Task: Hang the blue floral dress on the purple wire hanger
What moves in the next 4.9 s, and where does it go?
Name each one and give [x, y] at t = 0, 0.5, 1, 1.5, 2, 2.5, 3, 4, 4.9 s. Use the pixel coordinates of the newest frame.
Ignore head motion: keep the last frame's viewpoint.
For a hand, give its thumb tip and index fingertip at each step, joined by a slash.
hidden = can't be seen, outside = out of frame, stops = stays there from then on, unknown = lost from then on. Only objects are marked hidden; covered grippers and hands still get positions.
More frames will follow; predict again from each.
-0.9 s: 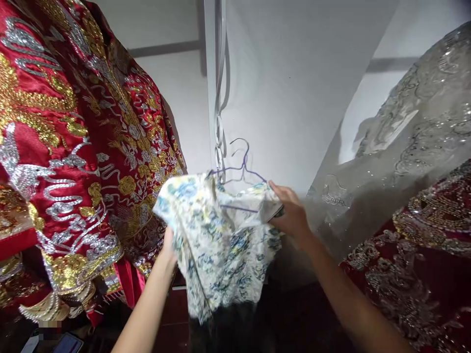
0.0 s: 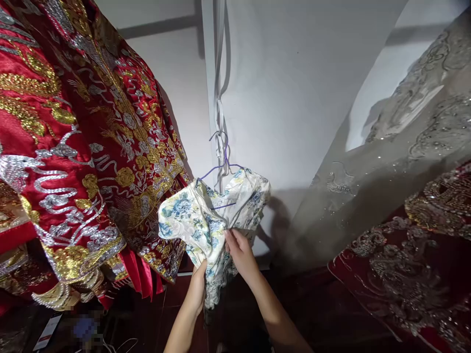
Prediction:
blue floral dress: [212, 230] [212, 243] [231, 213] [230, 218] [213, 222] [231, 234] [263, 274] [231, 246] [218, 235]
purple wire hanger: [224, 167] [224, 168] [225, 167] [225, 167] [225, 167] [225, 167] [225, 167] [225, 167] [236, 181]
right hand: [226, 234]/[226, 246] [232, 238]/[233, 252] [235, 215]/[234, 229] [234, 187]/[233, 198] [227, 224]/[230, 237] [238, 250]/[242, 265] [262, 241]/[249, 245] [232, 212]/[224, 196] [250, 212]/[249, 215]

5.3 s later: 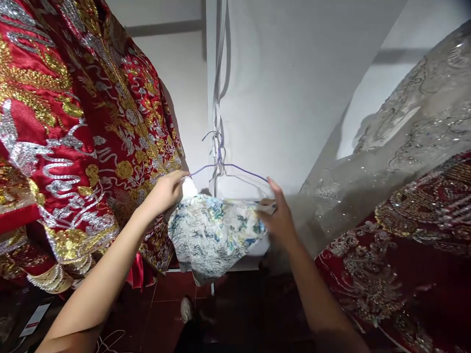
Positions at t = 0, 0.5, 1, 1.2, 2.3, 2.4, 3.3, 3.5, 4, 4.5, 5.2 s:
blue floral dress: [213, 233] [236, 227] [219, 222] [217, 224] [208, 261] [206, 247] [221, 223] [221, 222] [208, 225] [212, 219] [205, 211]
purple wire hanger: [224, 176] [225, 167] [219, 165] [219, 165] [196, 202] [196, 187] [210, 171] [212, 167] stops
left hand: [183, 182]/[193, 176] [187, 175]/[183, 176] [186, 177]/[187, 175] [178, 175]/[179, 178] [181, 200]/[183, 195] [172, 195]/[171, 184] [212, 236]/[213, 244] [213, 242]/[217, 247] [221, 245]/[227, 248] [213, 246]/[206, 232] [220, 242]/[218, 248]

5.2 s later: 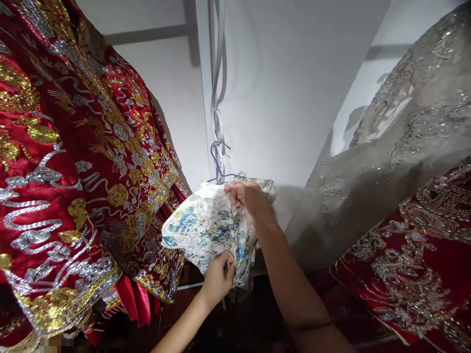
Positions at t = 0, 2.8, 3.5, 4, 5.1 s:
blue floral dress: [216, 230] [224, 256] [249, 264] [259, 260] [228, 246]
left hand: [236, 262]/[235, 269] [221, 270]/[223, 268] [181, 228]/[181, 231] [242, 259]/[237, 245] [180, 216]/[185, 220]

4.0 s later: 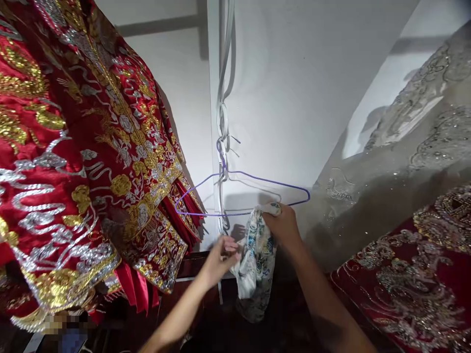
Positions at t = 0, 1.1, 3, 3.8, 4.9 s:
blue floral dress: [255, 259] [226, 243] [232, 226] [218, 327] [225, 242]
purple wire hanger: [233, 189] [233, 189] [212, 161] [205, 208] [220, 163]
left hand: [239, 256]/[235, 242] [180, 210]/[185, 214] [202, 172]/[202, 172] [211, 213]/[220, 221] [192, 219]/[192, 210]

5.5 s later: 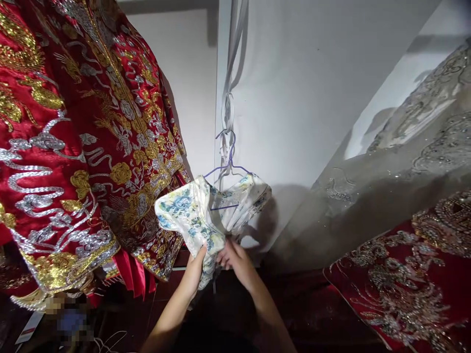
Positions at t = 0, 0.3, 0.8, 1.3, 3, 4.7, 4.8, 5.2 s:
blue floral dress: [210, 224] [207, 241] [249, 230] [222, 220] [243, 240] [219, 257] [219, 256] [217, 246]
right hand: [231, 238]/[227, 249] [226, 252]/[228, 268] [232, 265]/[233, 282] [246, 183]/[241, 192] [254, 245]/[253, 262] unknown

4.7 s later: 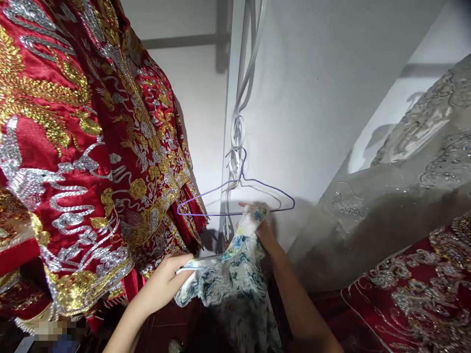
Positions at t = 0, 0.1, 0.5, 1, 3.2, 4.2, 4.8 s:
blue floral dress: [234, 277] [234, 275] [232, 265] [240, 278] [276, 265] [243, 288] [245, 256]
purple wire hanger: [238, 194] [238, 194] [238, 194] [238, 194] [273, 180] [224, 205] [240, 183]
left hand: [196, 268]/[189, 284] [194, 272]/[186, 283] [198, 226]/[199, 221] [197, 260]/[193, 258] [233, 202]/[235, 194] [205, 227]/[206, 218] [236, 256]/[239, 241]

